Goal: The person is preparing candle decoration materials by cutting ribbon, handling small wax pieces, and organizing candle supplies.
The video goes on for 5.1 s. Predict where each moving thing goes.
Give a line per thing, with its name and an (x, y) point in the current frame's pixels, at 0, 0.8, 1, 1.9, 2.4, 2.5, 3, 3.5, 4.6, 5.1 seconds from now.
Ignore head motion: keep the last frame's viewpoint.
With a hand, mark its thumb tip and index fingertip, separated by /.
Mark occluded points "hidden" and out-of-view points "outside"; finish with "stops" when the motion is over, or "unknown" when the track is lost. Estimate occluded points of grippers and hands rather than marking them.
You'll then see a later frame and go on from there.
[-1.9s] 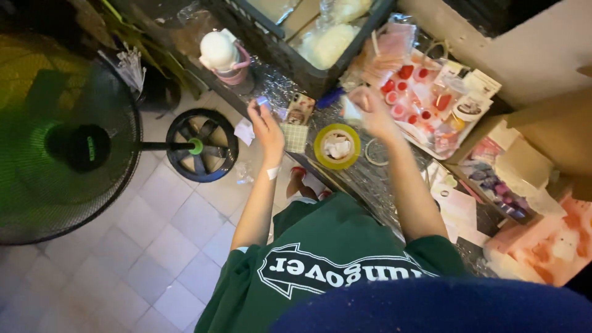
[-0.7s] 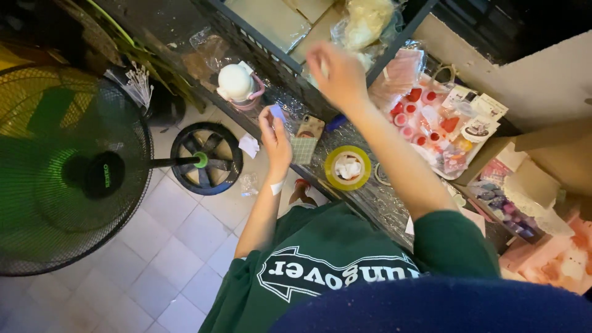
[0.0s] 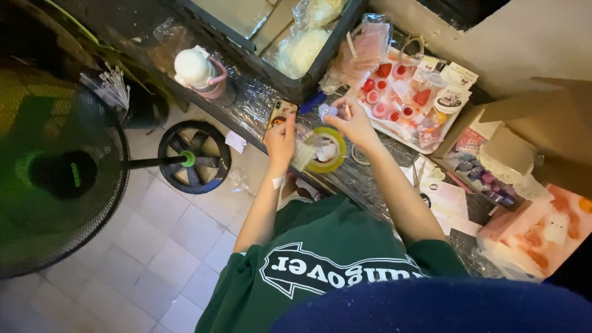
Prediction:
small purple wax piece: (327, 112) (325, 145) (327, 143) (325, 139) (321, 144) hidden hidden hidden hidden hidden
green checkered small plastic bag: (304, 150) (318, 154) (321, 154) (318, 149) (319, 148) (320, 149) (323, 151) stops
left hand: (294, 117)/(296, 127) (309, 136)/(310, 139) (320, 144)/(314, 140) (322, 150)/(319, 134) (317, 150)/(317, 135) (317, 149)/(318, 135) (316, 146)/(320, 134) (314, 141)/(321, 136) (313, 140)/(319, 136) (317, 140)/(319, 129)
right hand: (326, 119)/(329, 106) (324, 153)/(324, 139) (328, 148)/(327, 139) (331, 142)/(334, 134) (326, 151)/(326, 141) (325, 155)/(326, 143) (328, 146)/(332, 135) (332, 142)/(331, 139) (332, 142)/(333, 136) (338, 139)/(337, 133)

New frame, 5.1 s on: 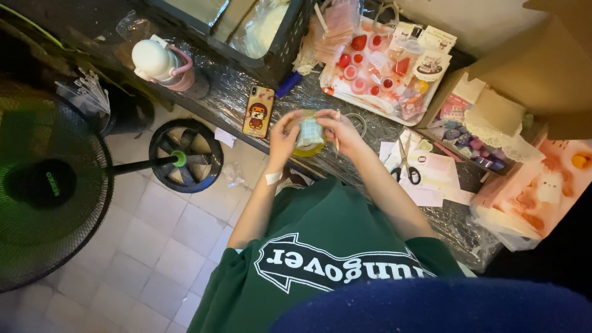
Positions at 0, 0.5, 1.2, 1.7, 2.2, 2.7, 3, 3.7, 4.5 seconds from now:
green checkered small plastic bag: (309, 132) (314, 129) (308, 122) (313, 120) (351, 111) (361, 121) (361, 128) (356, 127) (408, 95)
thin adhesive backing strip: (337, 139) (344, 142) (330, 134) (348, 114) hidden hidden hidden hidden hidden
left hand: (298, 125)/(299, 112) (300, 117)/(306, 118) (301, 116)/(298, 107) (307, 115)/(305, 106) (345, 115)/(344, 103) (355, 126)/(354, 115) (354, 126)/(353, 115) (353, 138)/(351, 114) (334, 130)/(335, 109)
right hand: (320, 121)/(318, 115) (330, 119)/(327, 119) (333, 129)/(336, 127) (352, 112)/(352, 111) (357, 122)/(364, 118) (365, 127)/(378, 120) (363, 131)/(380, 123) (371, 130)/(371, 128) (410, 101)/(418, 102)

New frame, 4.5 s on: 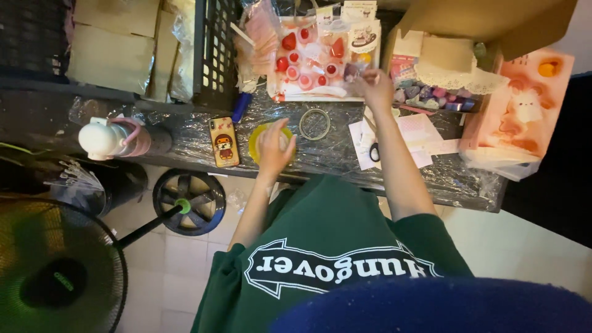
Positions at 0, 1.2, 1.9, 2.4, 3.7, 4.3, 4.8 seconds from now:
pink patterned small plastic bag: hidden (323, 122) (317, 150) (309, 168) (242, 160) (268, 143) (269, 146)
blue heart-shaped wax piece: hidden hidden (419, 87) (376, 97) (245, 126) (270, 107) (267, 110)
left hand: (294, 138)/(285, 119) (312, 124)/(307, 118) (308, 135)/(310, 135) (316, 145)/(315, 128) (248, 135)/(239, 119) (271, 116)/(266, 98) (269, 119)/(262, 103)
right hand: (358, 78)/(365, 75) (374, 115)/(377, 115) (417, 92)/(426, 88) (377, 105)/(386, 95) (318, 117)/(320, 111) (381, 127)/(384, 125) (357, 118)/(358, 108)

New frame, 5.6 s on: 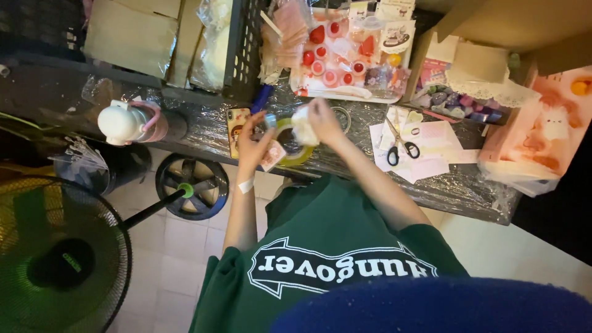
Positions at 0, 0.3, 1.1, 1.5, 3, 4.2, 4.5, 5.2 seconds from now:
pink patterned small plastic bag: (272, 155) (314, 160) (346, 163) (346, 165) (343, 159) (338, 168) stops
blue heart-shaped wax piece: (270, 120) (320, 125) (352, 128) (353, 126) (344, 122) (338, 133) stops
crumpled white tissue: (304, 127) (322, 125) (348, 120) (351, 114) (352, 112) (342, 117) (348, 118) (351, 121)
left hand: (273, 130)/(264, 113) (323, 136)/(315, 112) (356, 137)/(341, 124) (358, 138)/(349, 124) (352, 132)/(344, 118) (349, 141)/(335, 127) (348, 140)/(336, 122) (345, 141)/(334, 122)
right hand: (308, 110)/(309, 107) (332, 114)/(326, 109) (360, 121)/(349, 116) (357, 117)/(357, 106) (354, 121)/(354, 111) (348, 123)/(342, 117) (349, 124)/(346, 116) (347, 126)/(348, 118)

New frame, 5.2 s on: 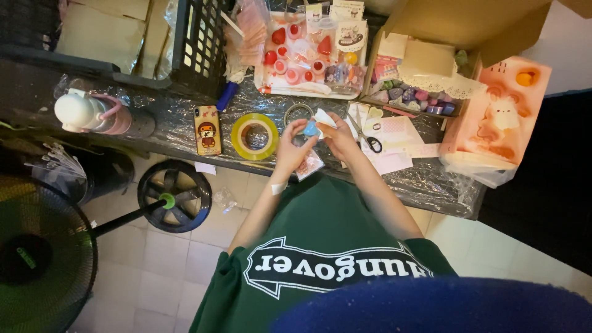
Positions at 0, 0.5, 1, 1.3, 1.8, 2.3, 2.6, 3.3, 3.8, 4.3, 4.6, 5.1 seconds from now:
pink patterned small plastic bag: (309, 165) (313, 167) (311, 164) (305, 164) (276, 162) (221, 156) (219, 156) (261, 155) (297, 137) (298, 139) (301, 145) (297, 148)
blue heart-shaped wax piece: (311, 129) (310, 132) (319, 134) (311, 133) (272, 127) (211, 122) (217, 122) (273, 123) (308, 119) (325, 112) (309, 124) (308, 134)
crumpled white tissue: (323, 120) (312, 116) (321, 115) (312, 117) (298, 118) (246, 138) (255, 141) (252, 137) (250, 132) stops
left hand: (316, 139)/(305, 121) (316, 139)/(308, 116) (321, 141)/(312, 127) (313, 141)/(306, 123) (276, 135)/(265, 121) (215, 129)/(205, 120) (220, 130)/(211, 116) (268, 137)/(265, 115) (286, 135)/(281, 113) (297, 128)/(288, 114) (301, 133)/(293, 115) (297, 124)/(293, 115)
right hand: (319, 125)/(320, 117) (320, 121)/(308, 121) (323, 119)/(316, 119) (319, 121)/(310, 120) (309, 116)/(304, 110) (245, 138)/(239, 133) (248, 147)/(250, 141) (276, 134)/(276, 117) (312, 127)/(312, 109) (328, 121)/(326, 103) (318, 124)/(309, 118) (318, 125)/(307, 129)

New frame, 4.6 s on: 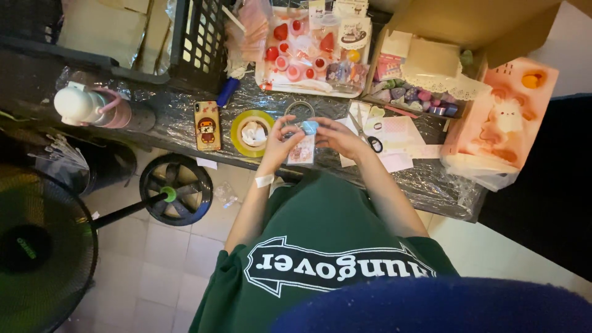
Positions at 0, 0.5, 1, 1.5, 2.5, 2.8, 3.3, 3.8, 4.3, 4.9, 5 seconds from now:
pink patterned small plastic bag: (302, 148) (297, 151) (298, 154) (300, 158) (308, 133) (311, 129) (309, 121) (310, 135) (311, 139) stops
blue heart-shaped wax piece: (310, 128) (309, 137) (311, 137) (310, 144) hidden hidden (309, 127) (311, 132) (310, 136) (313, 140) (311, 141)
left hand: (302, 136)/(294, 118) (298, 127)/(294, 118) (305, 130)/(300, 119) (309, 135)/(304, 122) (310, 136)/(306, 134) (312, 137)/(313, 132) (304, 128)/(297, 124) (302, 130)/(304, 127) (303, 130)/(306, 130) (302, 134)/(303, 139) (300, 134)/(300, 141)
right hand: (319, 129)/(310, 121) (319, 129)/(308, 132) (319, 132)/(306, 134) (317, 138)/(302, 137) (315, 135)/(318, 125) (320, 132)/(320, 124) (330, 122)/(322, 115) (319, 134)/(318, 130) (322, 132)/(322, 134) (323, 132)/(327, 131) (322, 134)/(321, 130)

